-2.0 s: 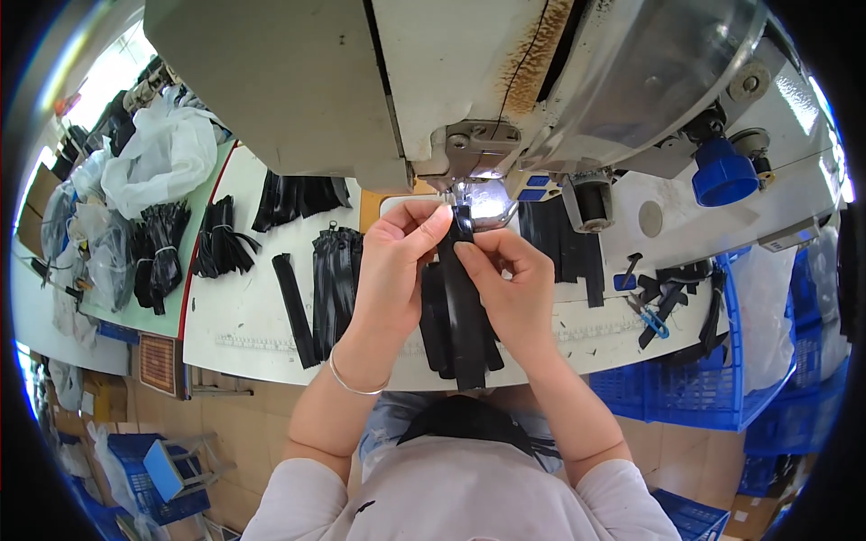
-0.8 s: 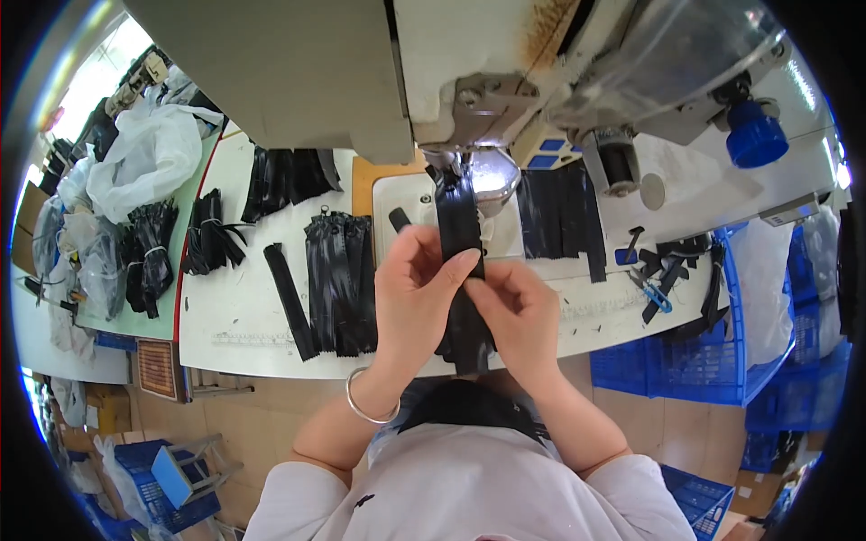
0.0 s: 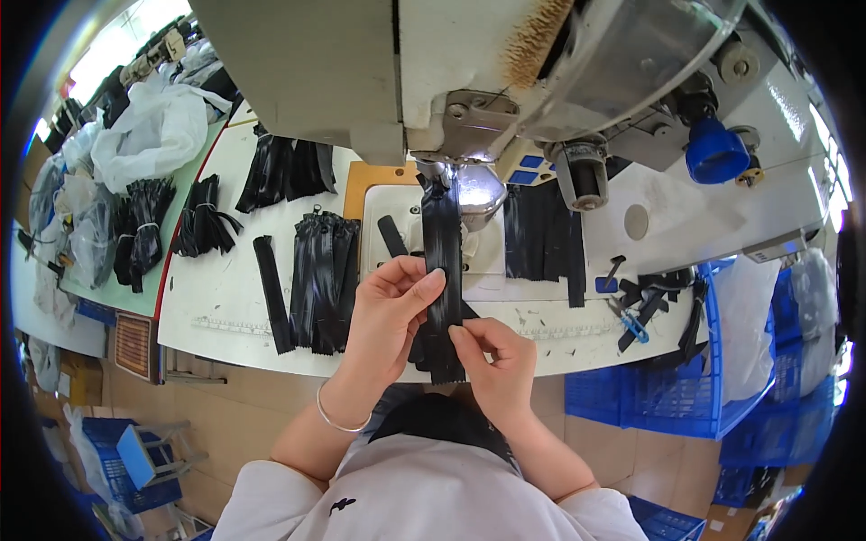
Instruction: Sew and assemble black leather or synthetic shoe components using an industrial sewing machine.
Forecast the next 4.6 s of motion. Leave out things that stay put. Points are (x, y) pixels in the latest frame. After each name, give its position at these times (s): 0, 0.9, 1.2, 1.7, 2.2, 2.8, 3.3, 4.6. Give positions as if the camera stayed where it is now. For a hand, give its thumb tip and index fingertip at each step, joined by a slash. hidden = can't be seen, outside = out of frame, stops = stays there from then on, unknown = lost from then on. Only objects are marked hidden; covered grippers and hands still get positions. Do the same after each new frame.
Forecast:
black zipper strip: (442, 270) (439, 208) (441, 184) (309, 219) (323, 277) (323, 277) (323, 277) hidden
black zipper strip: hidden hidden hidden hidden hidden (466, 375) (499, 396) (467, 337)
left hand: (438, 273)/(430, 272) (419, 159)/(415, 150) (417, 141)/(415, 136) (311, 208)/(322, 186) (296, 267)/(298, 258) (460, 378)/(442, 348) (465, 363)/(459, 348) (451, 288)/(450, 263)
right hand: (455, 332)/(458, 332) (455, 217)/(455, 226) (499, 259)/(496, 251) (565, 208)/(580, 181) (575, 201)/(582, 181) (477, 370)/(480, 364) (499, 395)/(505, 390) (472, 317)/(475, 311)

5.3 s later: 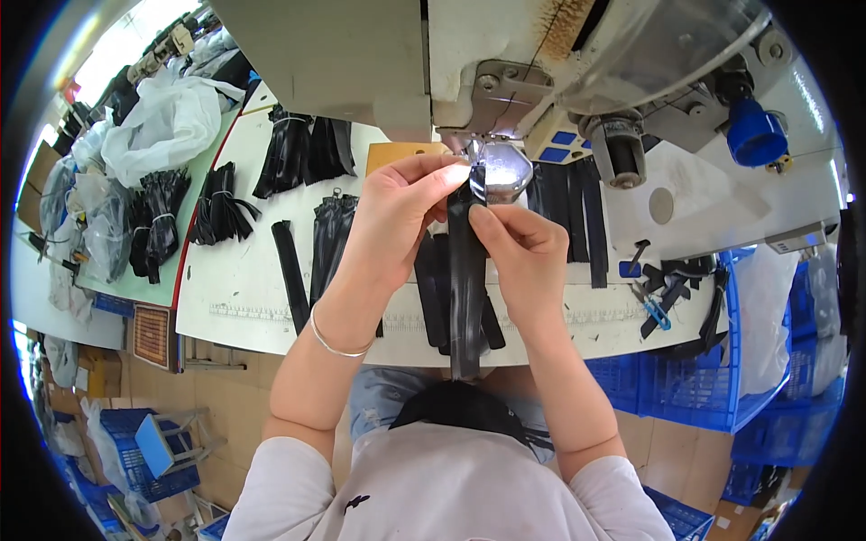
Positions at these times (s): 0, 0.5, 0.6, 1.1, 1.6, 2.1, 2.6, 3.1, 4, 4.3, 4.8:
black zipper strip: (465, 273) (470, 268) (468, 268) (467, 259) (466, 264) (466, 210) (463, 169) (346, 223) hidden hidden hidden
black zipper strip: hidden hidden hidden hidden hidden hidden hidden hidden (614, 199) (617, 307) (494, 385)
left hand: (462, 170)/(465, 167) (452, 163)/(459, 160) (448, 162)/(453, 160) (464, 244)/(453, 249) (464, 238)/(458, 245) (457, 172)/(456, 183) (421, 104)/(421, 107) (346, 206)/(339, 211) (592, 262)/(592, 224) (606, 295)/(598, 262) (470, 333)/(467, 324)
right hand: (474, 214)/(471, 220) (475, 200)/(475, 208) (474, 199)/(475, 207) (475, 288)/(479, 282) (478, 307)/(479, 304) (480, 240)/(480, 243) (515, 235)/(511, 235) (600, 185)/(605, 179) (626, 181)/(627, 176) (636, 269)/(630, 271) (496, 360)/(500, 356)

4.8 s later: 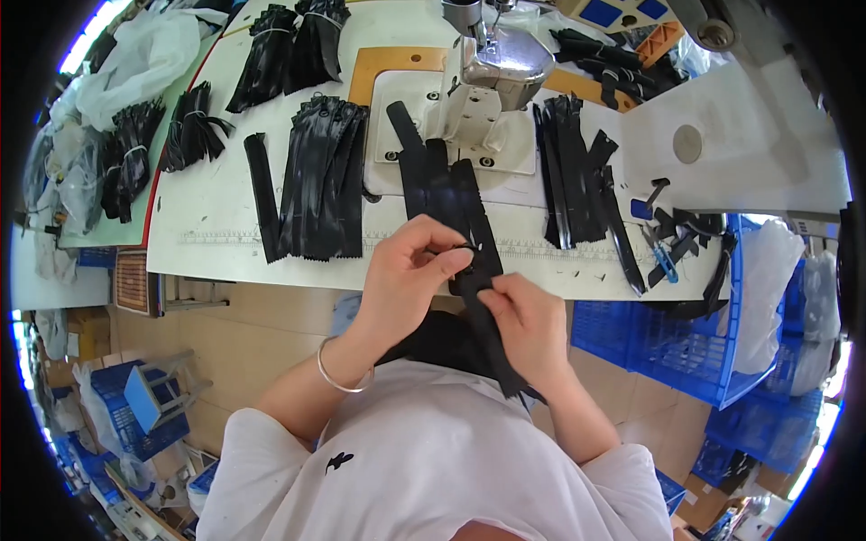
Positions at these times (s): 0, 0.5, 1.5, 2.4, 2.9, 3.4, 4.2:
black zipper strip: (487, 322) (491, 315) (484, 258) (465, 172) (474, 174) (461, 166) (467, 108)
left hand: (463, 258)/(460, 247) (432, 174)/(416, 167) (467, 188)/(460, 161) (456, 46)/(462, 54) (457, 35)/(468, 49) (463, 133)/(455, 136) (461, 59)/(455, 71)
right hand: (491, 292)/(496, 288) (496, 282)/(496, 270) (486, 230)/(485, 216) (478, 103)/(474, 112) (487, 103)/(481, 107) (467, 231)/(474, 227) (480, 161)/(481, 162)

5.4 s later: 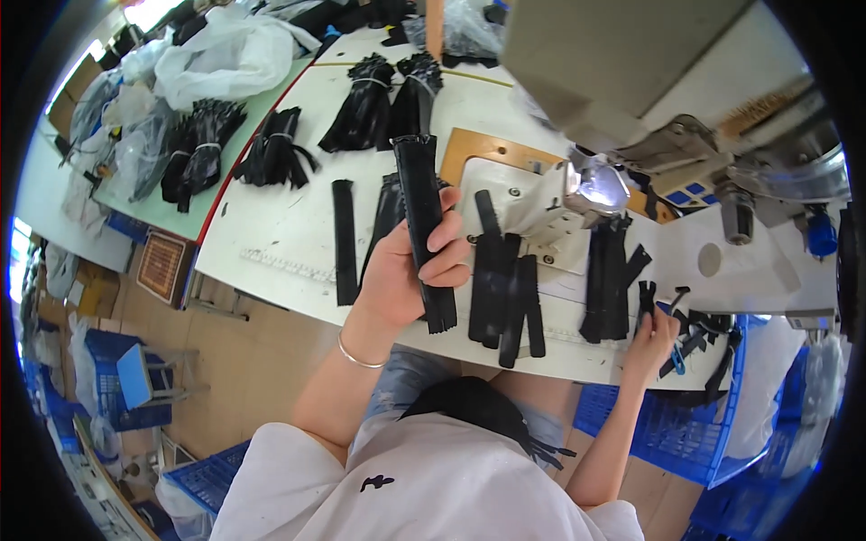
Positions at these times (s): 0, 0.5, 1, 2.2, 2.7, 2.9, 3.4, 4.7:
black zipper strip: (425, 230) (416, 263) (502, 255) stops
black zipper strip: (644, 322) (625, 337) (546, 361) (551, 346) (555, 336) (557, 300) (555, 270) (545, 258)
left hand: (424, 215)/(457, 192) (408, 231)/(437, 241) (533, 331)/(532, 306) (542, 293)/(546, 279) (546, 287)/(545, 265) (558, 242)/(553, 225) (557, 171)/(552, 172) (538, 246)/(533, 246)
right hand: (648, 318)/(655, 306) (646, 303)/(653, 292) (549, 340)/(552, 335) (551, 324)/(554, 318) (550, 311)/(555, 302) (555, 278)/(560, 268) (564, 213)/(559, 220) (530, 318)/(532, 317)

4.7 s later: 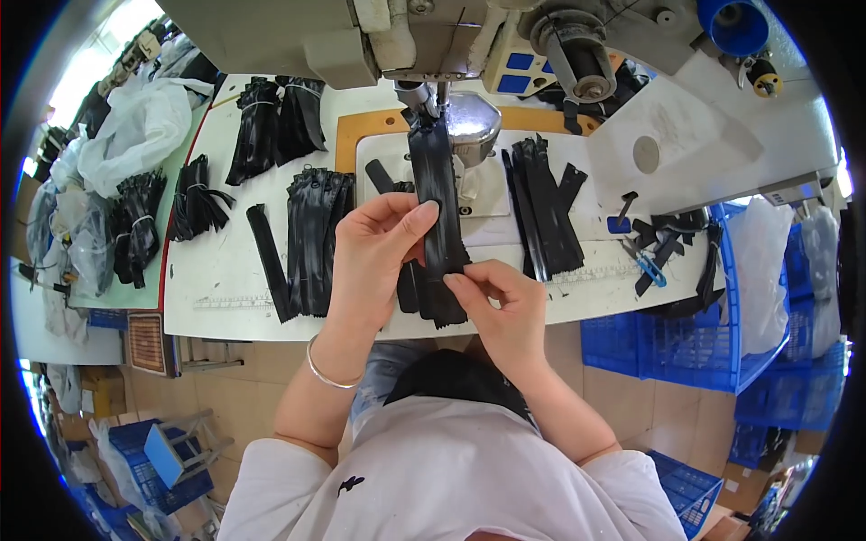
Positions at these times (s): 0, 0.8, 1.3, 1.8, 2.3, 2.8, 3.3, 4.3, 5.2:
black zipper strip: (383, 230) (383, 230) (383, 230) (388, 277) (388, 299) (393, 290) (371, 322) (391, 319) (384, 328)
black zipper strip: (440, 216) (434, 153) (353, 165) (277, 184) (303, 213) (342, 250) stops
left hand: (428, 207)/(427, 209) (418, 115)/(423, 124) (396, 84)/(397, 79) (283, 172)/(279, 160) (271, 200)/(286, 203) (322, 231)/(314, 225) (387, 317)/(390, 315) (378, 277)/(391, 264) (432, 323)/(446, 302)
right hand: (452, 283)/(457, 280) (444, 192)/(452, 200) (441, 225)/(442, 225) (408, 261)/(408, 248) (425, 278)/(412, 265) (435, 267)/(430, 253) (425, 296)/(421, 289) (465, 358)/(465, 349) (634, 255)/(638, 248)

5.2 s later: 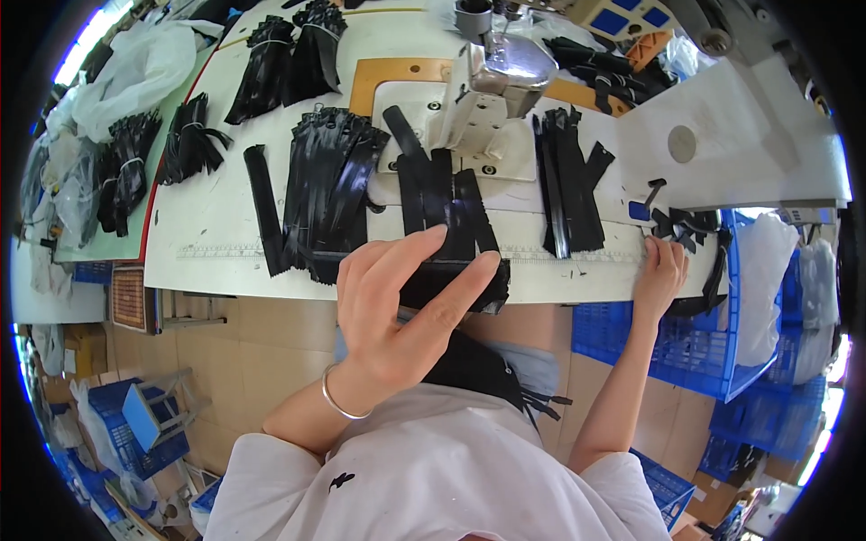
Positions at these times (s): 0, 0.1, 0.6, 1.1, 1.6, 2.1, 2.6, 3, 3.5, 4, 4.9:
black zipper strip: (419, 277) (427, 276) (475, 283) (471, 299) (467, 312) (457, 296) (437, 293) stops
blue-handled thread snips: (655, 243) (657, 248) (582, 287) (560, 300) (541, 306) (563, 282) (522, 291) (502, 282) (497, 285) (486, 280) (466, 281)
left hand: (456, 282)/(483, 257) (454, 293)/(492, 262) (500, 316)/(528, 267) (493, 299)/(500, 283) (494, 315)/(503, 303) (482, 316)/(492, 281) (470, 316)/(494, 288) (473, 315)/(497, 289) (471, 315)/(486, 292) (461, 320)/(477, 294) (448, 326)/(461, 304)
right hand: (650, 244)/(654, 238) (665, 236)/(666, 237) (531, 292)/(537, 278) (544, 310)/(555, 282) (536, 316)/(538, 287) (533, 285)/(537, 282) (531, 303)/(541, 266) (523, 301)/(523, 276) (514, 298)/(516, 277) (509, 298)/(506, 278) (490, 304)/(490, 282)

